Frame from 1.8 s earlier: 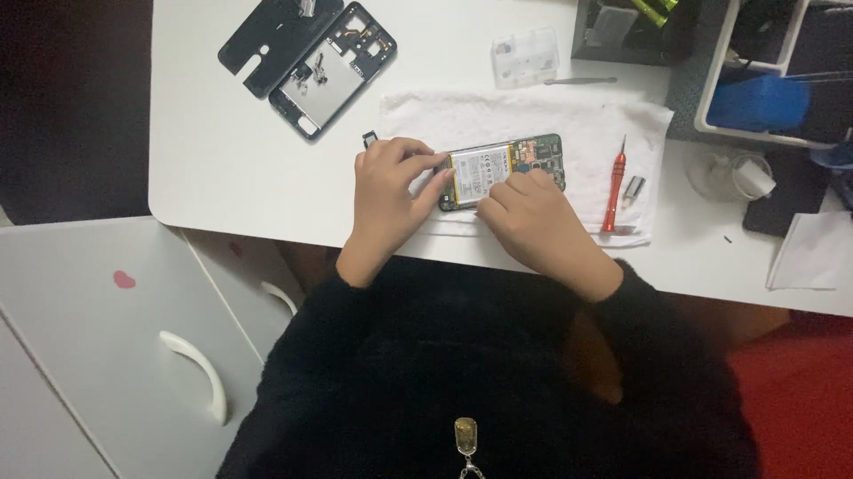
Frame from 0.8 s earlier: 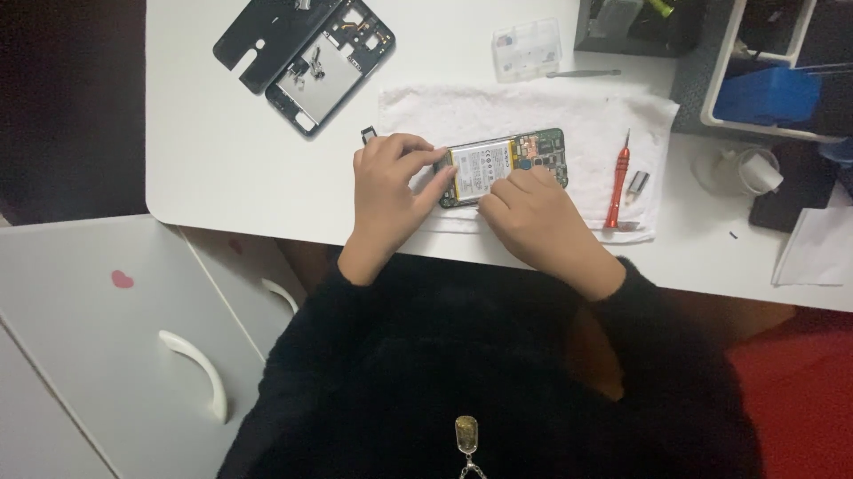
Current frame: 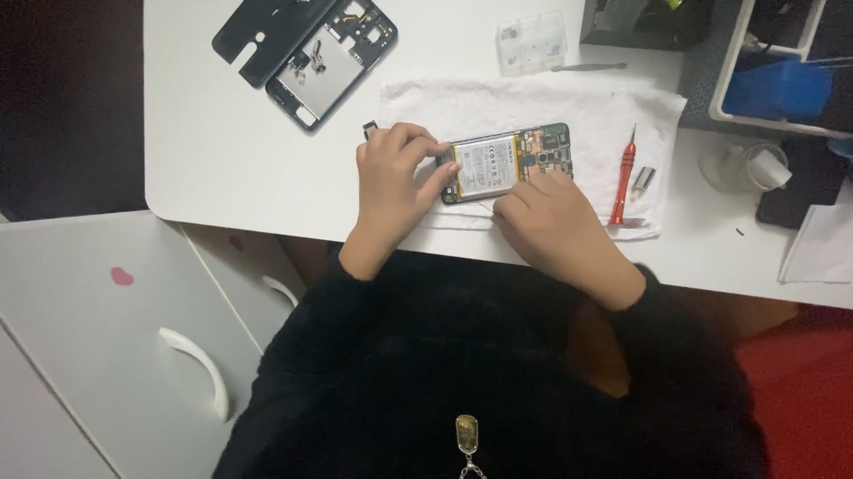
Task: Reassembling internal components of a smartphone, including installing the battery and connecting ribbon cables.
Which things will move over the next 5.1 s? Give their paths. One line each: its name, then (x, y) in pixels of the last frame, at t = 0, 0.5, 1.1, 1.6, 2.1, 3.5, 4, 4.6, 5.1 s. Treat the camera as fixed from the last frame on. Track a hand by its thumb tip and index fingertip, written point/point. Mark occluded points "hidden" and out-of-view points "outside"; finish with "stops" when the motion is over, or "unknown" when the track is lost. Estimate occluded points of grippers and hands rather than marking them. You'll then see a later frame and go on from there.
thin antenna cable: (485, 216) (482, 200) (468, 200) hidden hidden hidden hidden hidden hidden
right hand: (501, 210)/(505, 211) (509, 199)/(501, 197) (474, 212)/(457, 209) (472, 213)/(457, 208) (476, 217)/(460, 213) (469, 208)/(460, 205) stops

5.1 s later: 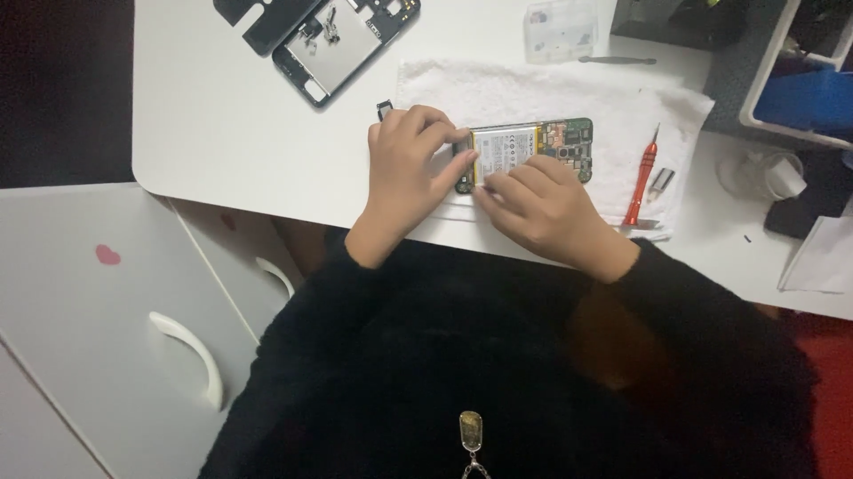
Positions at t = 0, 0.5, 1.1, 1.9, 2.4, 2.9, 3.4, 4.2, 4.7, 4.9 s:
right hand: (482, 199)/(481, 197) (485, 200)/(482, 201) (487, 195)/(482, 195) (481, 216)/(471, 201) (481, 211)/(470, 198) (480, 211)/(469, 202) (477, 214)/(469, 204) (474, 215)/(471, 197) (471, 220)/(467, 200) (493, 216)/(491, 203)

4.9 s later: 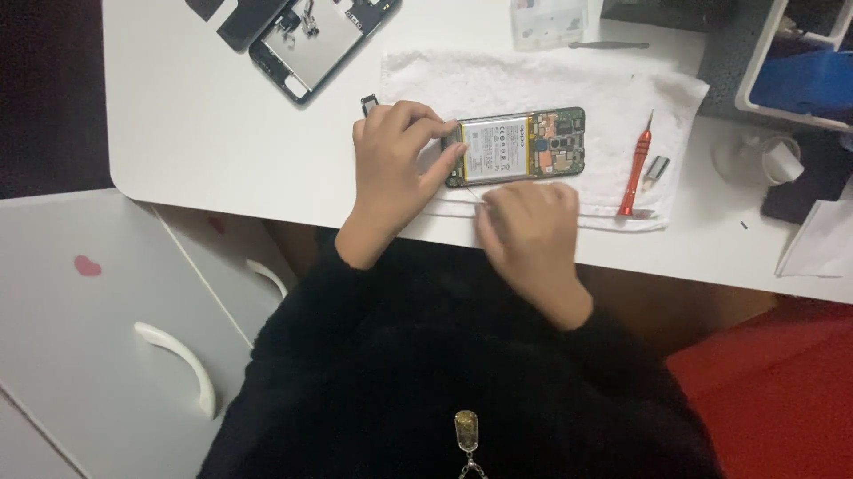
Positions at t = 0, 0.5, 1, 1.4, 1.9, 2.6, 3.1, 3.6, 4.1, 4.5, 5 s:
thin antenna cable: (477, 200) (488, 204) (498, 184) (488, 182) (482, 183) (498, 181) stops
left hand: (461, 143)/(452, 128) (462, 142)/(453, 127) (463, 143)/(456, 121) (462, 143)/(455, 124) (444, 133)/(454, 116) (470, 182)/(481, 180) (485, 185)/(494, 189) (470, 180)/(479, 183) (468, 182)/(475, 186) (466, 180)/(468, 187) (465, 182)/(467, 186)
right hand: (484, 210)/(481, 196) (515, 214)/(512, 212) (532, 186)/(525, 182) (526, 172)/(519, 176) (523, 168)/(517, 177) (518, 173)/(512, 175) (519, 182)/(514, 185) (550, 168)/(537, 173) (550, 172)/(538, 177) stops

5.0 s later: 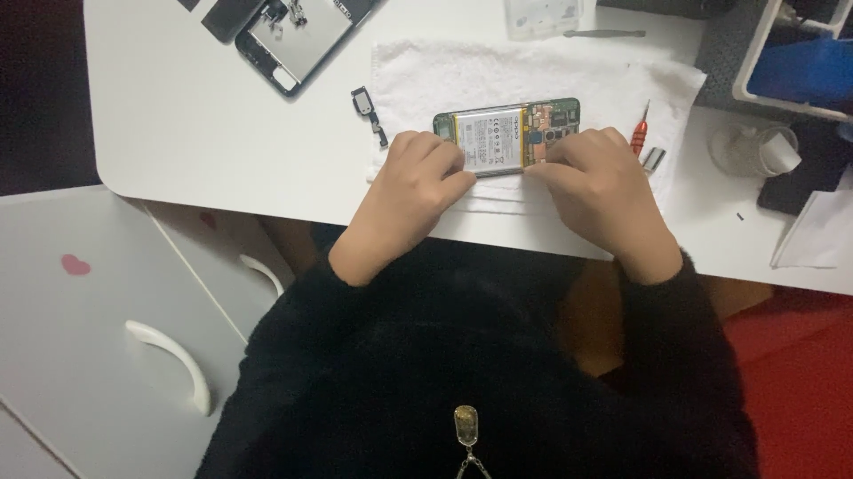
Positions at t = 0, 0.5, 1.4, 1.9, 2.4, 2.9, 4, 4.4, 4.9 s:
thin antenna cable: (500, 174) (499, 173) (500, 173) (498, 174) (498, 175) (497, 173) (496, 174) (516, 172) (524, 173)
left hand: (459, 176)/(462, 181) (457, 178)/(462, 180) (455, 182)/(459, 183) (453, 184)/(457, 186) (453, 180)/(447, 189) (450, 182)/(443, 189) (443, 183)/(443, 188) (487, 183)/(499, 174) (506, 185)/(511, 180)
right hand: (545, 167)/(536, 172) (545, 168)/(535, 173) (549, 165)/(543, 172) (553, 167)/(550, 180) (550, 168)/(551, 182) (553, 169)/(554, 183) (546, 164)/(543, 172) (547, 167)/(548, 177) (544, 170)/(547, 182)

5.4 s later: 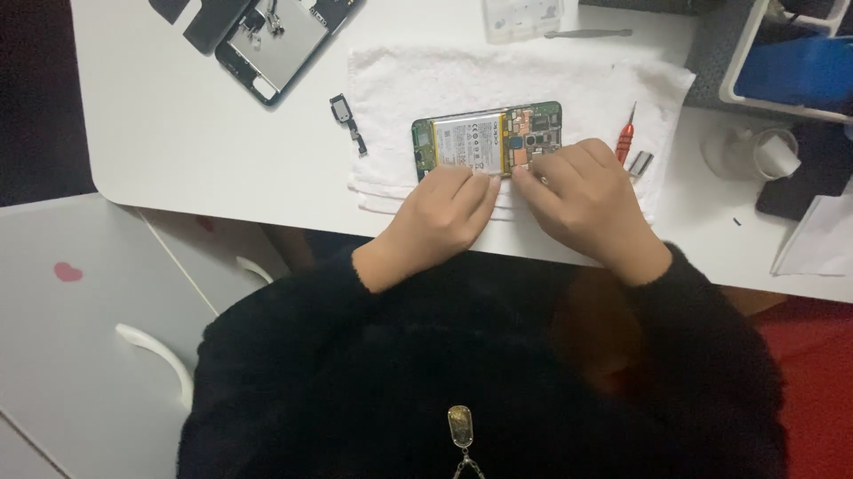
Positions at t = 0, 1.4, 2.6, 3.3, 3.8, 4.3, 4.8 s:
thin antenna cable: (507, 178) (544, 172) (545, 163) (544, 171) stops
left hand: (489, 193)/(491, 188) (513, 179)/(516, 176) (521, 159)/(521, 163) (516, 162)/(510, 168) stops
right hand: (528, 174)/(530, 180) (565, 165)/(567, 159) (563, 159)/(562, 151) (568, 160)/(565, 157) (550, 174)/(549, 170) stops

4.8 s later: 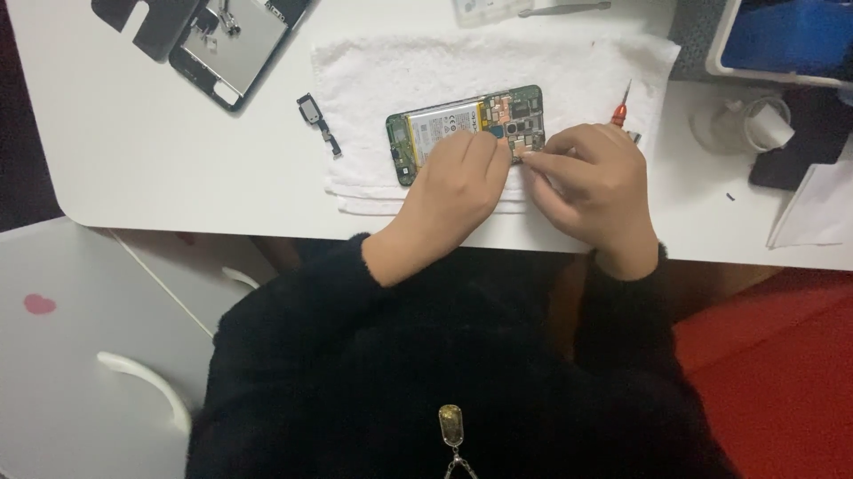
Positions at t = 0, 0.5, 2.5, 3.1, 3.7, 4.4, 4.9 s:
slim metal pry tool: hidden hidden (546, 215) (651, 203) (598, 162) (591, 164) (589, 164)
left hand: (490, 153)/(494, 158) (491, 148)/(492, 157) (526, 243)/(533, 220) (518, 247)/(524, 233) (491, 192)/(507, 170) stops
right hand: (530, 159)/(525, 157) (523, 166)/(523, 169) (675, 193)/(665, 177) (621, 188)/(621, 124) (603, 155)/(569, 151) (596, 155)/(562, 154) (589, 158)/(563, 156)

